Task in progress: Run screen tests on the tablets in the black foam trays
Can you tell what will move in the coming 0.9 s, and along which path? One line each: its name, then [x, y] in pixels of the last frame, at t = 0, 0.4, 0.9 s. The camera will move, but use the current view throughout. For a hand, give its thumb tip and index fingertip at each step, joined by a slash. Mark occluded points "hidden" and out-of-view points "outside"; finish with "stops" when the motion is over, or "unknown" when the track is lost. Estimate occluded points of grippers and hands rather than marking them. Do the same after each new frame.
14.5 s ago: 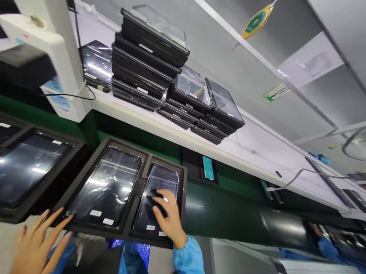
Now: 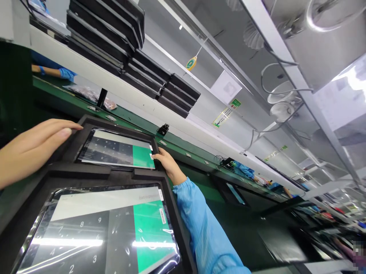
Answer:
left hand: [69, 133]/[81, 126] [76, 143]/[87, 131] [87, 125]/[96, 127]

